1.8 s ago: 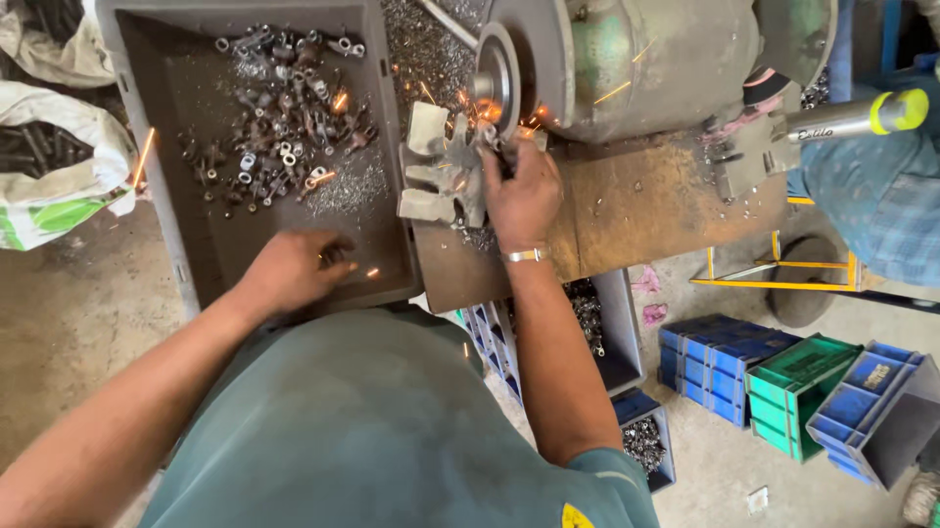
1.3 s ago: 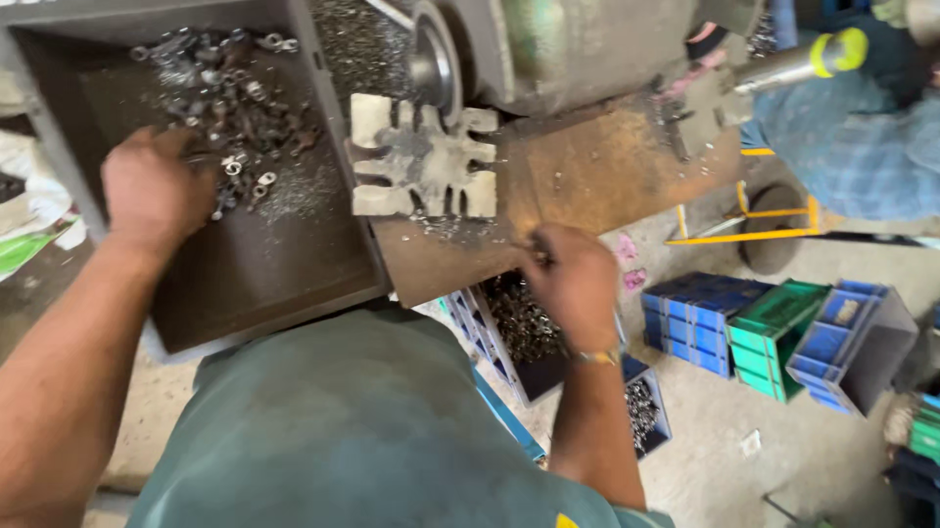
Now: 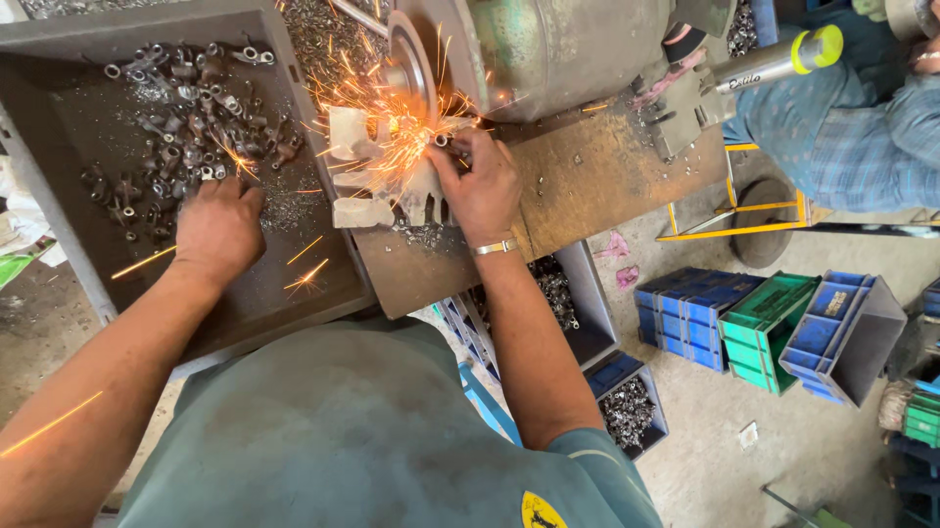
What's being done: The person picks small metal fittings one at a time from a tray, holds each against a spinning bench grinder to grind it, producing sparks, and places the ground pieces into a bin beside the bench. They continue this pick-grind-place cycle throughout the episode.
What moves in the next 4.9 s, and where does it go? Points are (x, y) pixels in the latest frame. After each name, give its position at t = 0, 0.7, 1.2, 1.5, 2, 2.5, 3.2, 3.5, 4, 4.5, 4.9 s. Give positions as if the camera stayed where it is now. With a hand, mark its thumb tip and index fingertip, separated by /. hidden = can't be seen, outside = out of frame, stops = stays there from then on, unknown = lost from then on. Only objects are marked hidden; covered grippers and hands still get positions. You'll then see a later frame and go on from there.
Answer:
small metal fitting: (449, 147) (524, 199) (524, 199) (524, 199) (524, 199) (524, 199) (524, 199) hidden hidden hidden hidden
small metal fitting: hidden (402, 222) (451, 159) (453, 153) (550, 180) stops
small metal fitting: hidden hidden hidden hidden (343, 242) (450, 171) (453, 156) (506, 168) (539, 162) stops
small metal fitting: hidden hidden hidden hidden hidden hidden hidden (242, 230) (451, 184) (461, 157) (446, 164)
left hand: (252, 211)/(261, 199) (360, 237)/(361, 221) (190, 207)/(160, 193) (193, 211)/(172, 201) (327, 238)/(329, 238) (247, 227)/(225, 220) (193, 217)/(181, 216) (275, 230)/(250, 225) (351, 247)/(340, 233) (216, 241)/(194, 222) (224, 231)/(191, 208)
right hand: (427, 147)/(457, 137) (405, 233)/(421, 216) (441, 163)/(464, 158) (433, 156)/(460, 149) (403, 253)/(427, 217) (444, 175)/(466, 166) (444, 159)/(465, 149) (493, 192)/(511, 181) (439, 190)/(460, 174) (447, 160)/(473, 156) (427, 169)/(450, 153)

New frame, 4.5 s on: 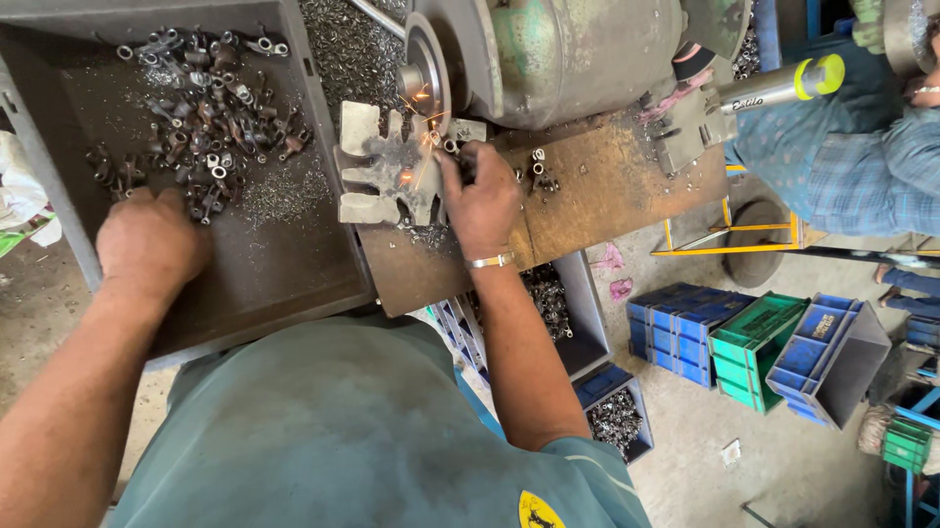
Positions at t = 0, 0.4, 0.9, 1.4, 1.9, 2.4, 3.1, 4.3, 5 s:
small metal fitting: (454, 150) (437, 156) (523, 186) hidden hidden hidden hidden hidden hidden
small metal fitting: hidden hidden (191, 195) (437, 186) (451, 149) (423, 158) hidden hidden hidden
small metal fitting: hidden hidden hidden hidden hidden (173, 212) (350, 231) (452, 142) (504, 145)
left hand: (196, 223)/(175, 201) (205, 213)/(172, 187) (227, 200)/(198, 187) (343, 238)/(343, 220) (289, 251)/(289, 234) (208, 212)/(176, 202) (334, 224)/(339, 219) (246, 188)/(195, 165) (261, 188)/(247, 184)
right hand: (440, 153)/(467, 151) (418, 160)/(443, 145) (401, 244)/(417, 228) (423, 192)/(445, 176) (438, 152)/(465, 146) (409, 159)/(435, 152) (348, 271)/(370, 236) (438, 148)/(467, 136) (400, 230)/(420, 208)

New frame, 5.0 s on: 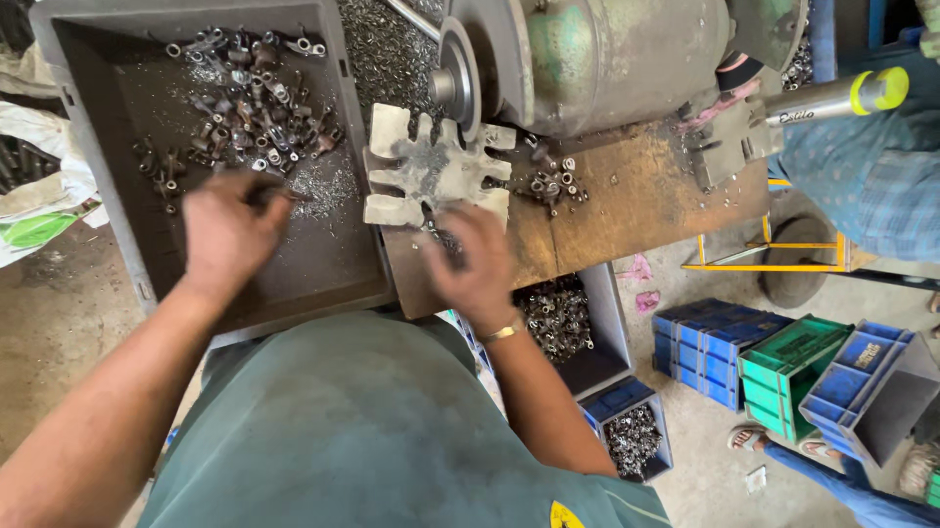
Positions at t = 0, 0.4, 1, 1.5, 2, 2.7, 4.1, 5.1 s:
small metal fitting: (273, 191) (427, 222) (480, 156) (456, 168) hidden hidden hidden hidden
small metal fitting: hidden hidden hidden hidden (385, 231) (472, 160) hidden hidden
small metal fitting: hidden hidden hidden hidden hidden hidden (386, 235) (481, 155)
left hand: (290, 187)/(277, 182) (366, 207)/(369, 212) (288, 198)/(267, 181) (260, 178)/(255, 153) (385, 220)/(383, 221) (305, 192)/(272, 164) (375, 210)/(364, 223) (228, 174)/(232, 158)
right hand: (424, 236)/(446, 215) (419, 228)/(437, 211) (467, 162)/(498, 148) (449, 178)/(473, 160) (383, 260)/(401, 223) (458, 163)/(486, 157) (374, 256)/(392, 225) (466, 158)/(496, 153)

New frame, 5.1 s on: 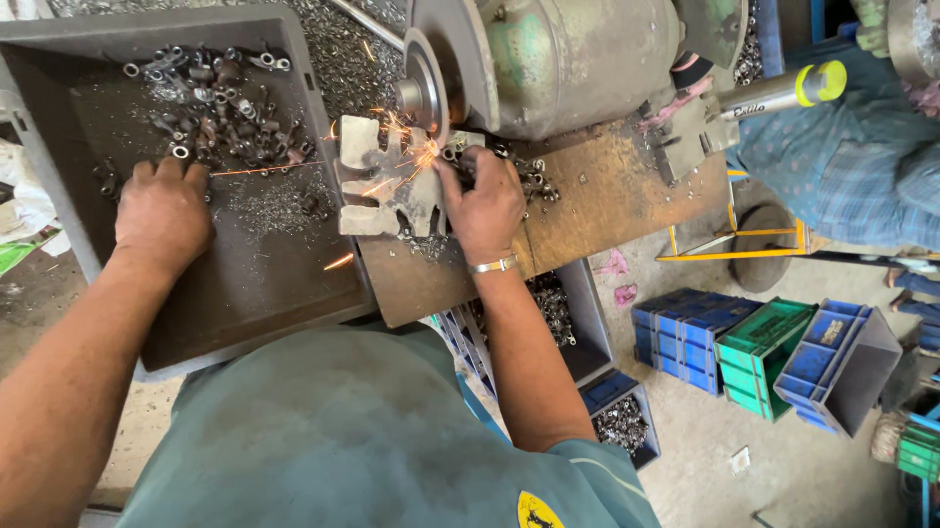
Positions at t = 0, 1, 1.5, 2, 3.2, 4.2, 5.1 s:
small metal fitting: hidden (432, 208) (447, 165) (439, 156) hidden hidden hidden
small metal fitting: hidden hidden hidden hidden (348, 228) (448, 169) (454, 201)
left hand: (197, 189)/(200, 172) (366, 242)/(366, 208) (320, 245)/(312, 220) (274, 245)/(256, 224) (340, 249)/(343, 236) (318, 254)/(313, 234) (157, 157)/(153, 162)
right hand: (439, 160)/(469, 155) (418, 216)/(441, 201) (436, 170)/(461, 164) (426, 163)/(449, 156) (345, 245)/(368, 206) (436, 174)/(457, 172) (449, 202)/(467, 199)

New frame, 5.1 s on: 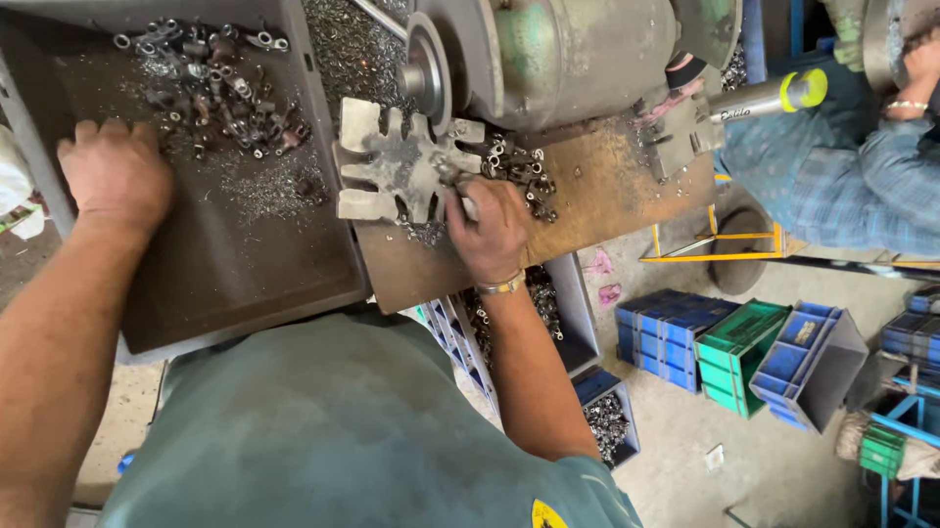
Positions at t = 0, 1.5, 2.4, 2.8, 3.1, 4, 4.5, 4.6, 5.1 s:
small metal fitting: hidden hidden (371, 245) (444, 167) (445, 156) (430, 196) hidden hidden hidden
small metal fitting: hidden hidden hidden hidden hidden hidden (187, 140) (275, 173) (430, 174)
left hand: (148, 130)/(144, 135) (291, 220)/(279, 207) (357, 258)/(378, 202) (333, 268)/(333, 235) (332, 278)/(332, 248) (247, 159)/(205, 125) (230, 139)/(207, 140) (271, 174)/(277, 169) (257, 172)/(240, 156)
right hand: (450, 186)/(469, 183) (426, 144)/(454, 145) (375, 261)/(390, 228) (428, 178)/(457, 155) (429, 158)/(452, 150) (422, 198)/(439, 193) (443, 222)/(463, 212) (381, 241)/(404, 215) (424, 191)/(448, 158)

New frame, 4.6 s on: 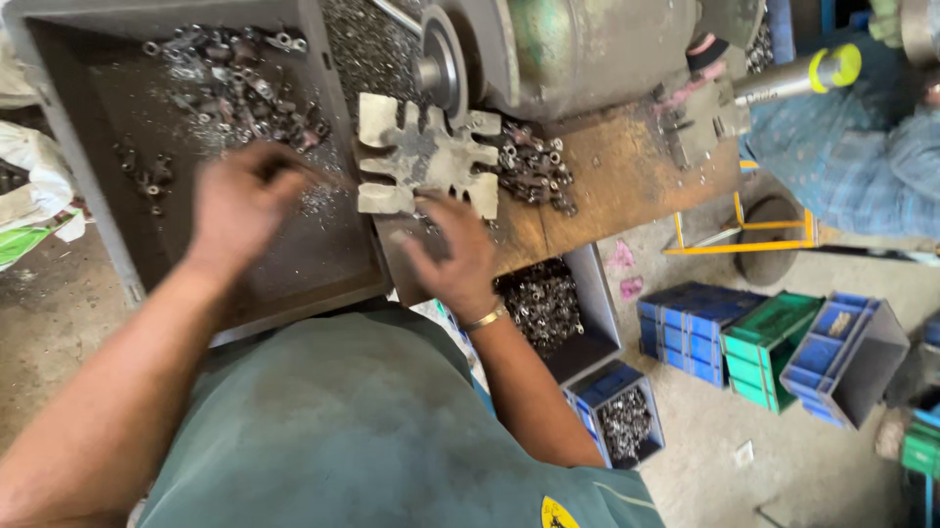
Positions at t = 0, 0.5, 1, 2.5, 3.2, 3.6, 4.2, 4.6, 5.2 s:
small metal fitting: (301, 169) (451, 166) (466, 144) hidden hidden hidden hidden hidden hidden
small metal fitting: hidden hidden hidden (461, 141) (454, 164) (482, 200) hidden hidden hidden
small metal fitting: hidden hidden hidden hidden hidden (255, 126) (438, 190) (462, 143) (452, 137)
left hand: (298, 170)/(303, 165) (283, 169)/(267, 154) (251, 167)/(221, 147) (361, 230)/(360, 213) (315, 189)/(302, 163) (282, 128)/(257, 116) (375, 223)/(377, 204) (372, 266)/(373, 245) (349, 255)/(338, 234)
right hand: (405, 233)/(427, 206) (446, 183)/(469, 149) (451, 146)/(477, 137) (449, 144)/(472, 139) (441, 168)/(461, 164) (472, 195)/(489, 189) (431, 202)/(448, 181) (452, 149)/(474, 144) (444, 147)/(464, 141)

